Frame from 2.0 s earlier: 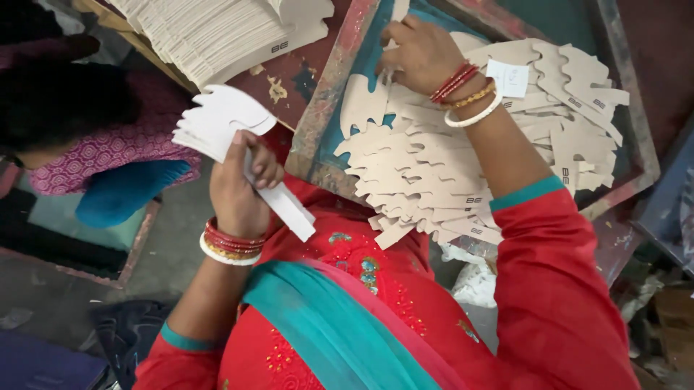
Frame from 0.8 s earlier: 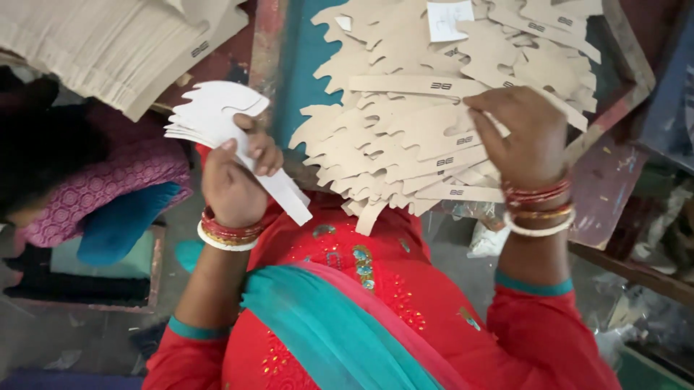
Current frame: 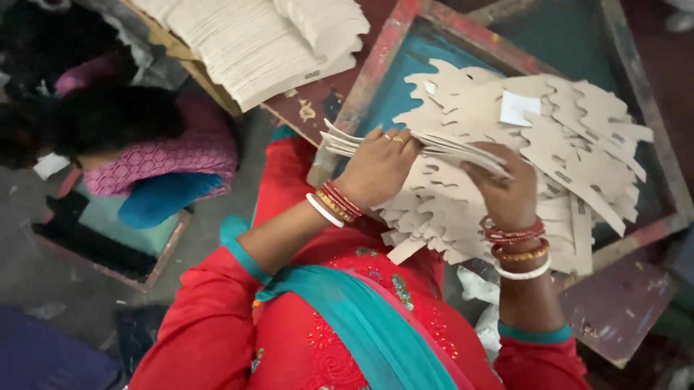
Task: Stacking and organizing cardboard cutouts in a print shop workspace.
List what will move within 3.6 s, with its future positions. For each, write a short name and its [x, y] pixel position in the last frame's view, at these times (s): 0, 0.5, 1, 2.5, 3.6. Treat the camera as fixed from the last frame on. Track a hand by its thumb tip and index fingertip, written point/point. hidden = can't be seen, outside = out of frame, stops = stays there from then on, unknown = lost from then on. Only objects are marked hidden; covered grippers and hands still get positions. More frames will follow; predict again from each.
small bunch of cardboard cutouts: [418, 146] [306, 62] [340, 65] stops
left hand: [405, 157]/[409, 144] [304, 76]/[301, 62] [297, 78]/[259, 49] [392, 180]/[433, 181] outside
right hand: [459, 168]/[467, 150] [498, 166]/[506, 146] [634, 197]/[641, 187] [553, 206]/[564, 187] unknown

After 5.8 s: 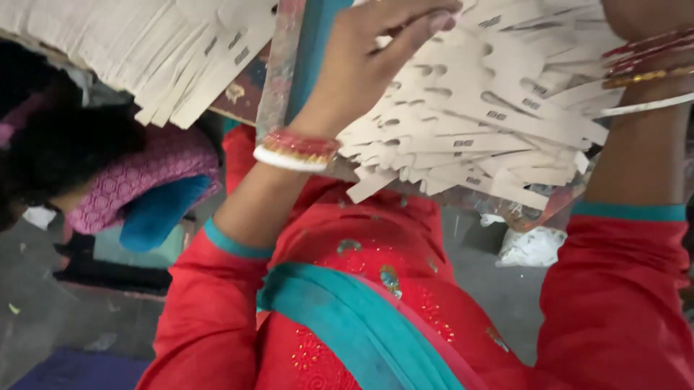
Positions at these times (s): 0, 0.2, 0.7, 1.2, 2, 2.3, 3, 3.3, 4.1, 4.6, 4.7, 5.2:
small white paper note: hidden [557, 29] [477, 137] [468, 127] [459, 128] [458, 106] [462, 117] [464, 117] [453, 164] [444, 170] stops
left hand: [444, 29]/[442, 14] [466, 26]/outside [409, 144]/[420, 76] [364, 151]/[407, 141] [354, 155]/[396, 141] [347, 146]/[388, 115] [409, 146]/[433, 126] [410, 150]/[432, 124] [413, 137]/[425, 120] [400, 164]/[436, 138] [398, 165]/[433, 139] [333, 153]/[331, 112]
right hand: [566, 18]/outside [573, 26]/[597, 10] [532, 115]/[538, 85] [450, 180]/[446, 155] [440, 180]/[431, 151] [453, 156]/[448, 121] [482, 124]/[475, 108] [489, 128]/[474, 109] [474, 172]/[480, 164] [492, 161]/[489, 147] [473, 164]/[468, 142] [506, 154]/[498, 133]

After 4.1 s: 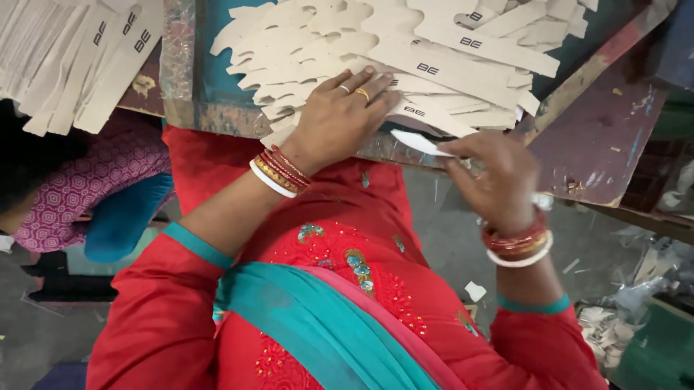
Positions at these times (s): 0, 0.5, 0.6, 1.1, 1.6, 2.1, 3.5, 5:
thick stack of cardboard cutouts: hidden hidden hidden hidden [101, 34] [101, 34] [83, 8] [105, 52]
left hand: [382, 112]/[393, 93] [369, 143]/[405, 112] [367, 144]/[401, 114] [293, 136]/[285, 90] [288, 106]/[267, 62] [203, 44]/outside [156, 30]/outside [125, 24]/[117, 15]
right hand: [447, 147]/[453, 139] [467, 134]/[463, 119] [446, 138]/[441, 115] [480, 126]/[471, 103] [331, 71]/[308, 23] outside outside outside

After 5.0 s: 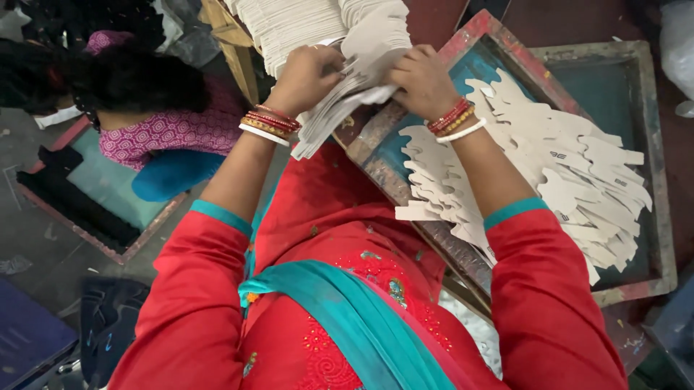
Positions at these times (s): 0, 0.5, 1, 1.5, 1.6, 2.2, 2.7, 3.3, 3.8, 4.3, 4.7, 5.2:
thick stack of cardboard cutouts: [347, 87] [347, 73] [348, 74] [339, 78] [339, 77] [345, 67] [365, 43] [443, 39] [500, 78] [584, 90] [581, 87] [560, 94]
single white cardboard cutout: [327, 43] [327, 43] [327, 43] [313, 53] [313, 49] [330, 42] [340, 54] [352, 70] stops
left hand: [341, 74]/[341, 67] [355, 83]/[357, 77] [352, 88]/[350, 78] [346, 89]/[343, 74] [345, 88]/[343, 70] [359, 84]/[352, 62] [373, 72]/[360, 49] [441, 53]/[439, 35] [454, 96]/[467, 53] [527, 108]/[556, 74] [517, 101]/[559, 66] [488, 93]/[528, 55]
right hand: [393, 92]/[389, 80] [396, 99]/[387, 89] [391, 81]/[395, 62] [382, 74]/[364, 24] [387, 73]/[373, 36] [379, 74]/[375, 28] [401, 58]/outside [439, 86]/[448, 45] [538, 118]/[639, 19] [560, 149]/[644, 49] [584, 124]/[615, 77] [568, 125]/[607, 67]

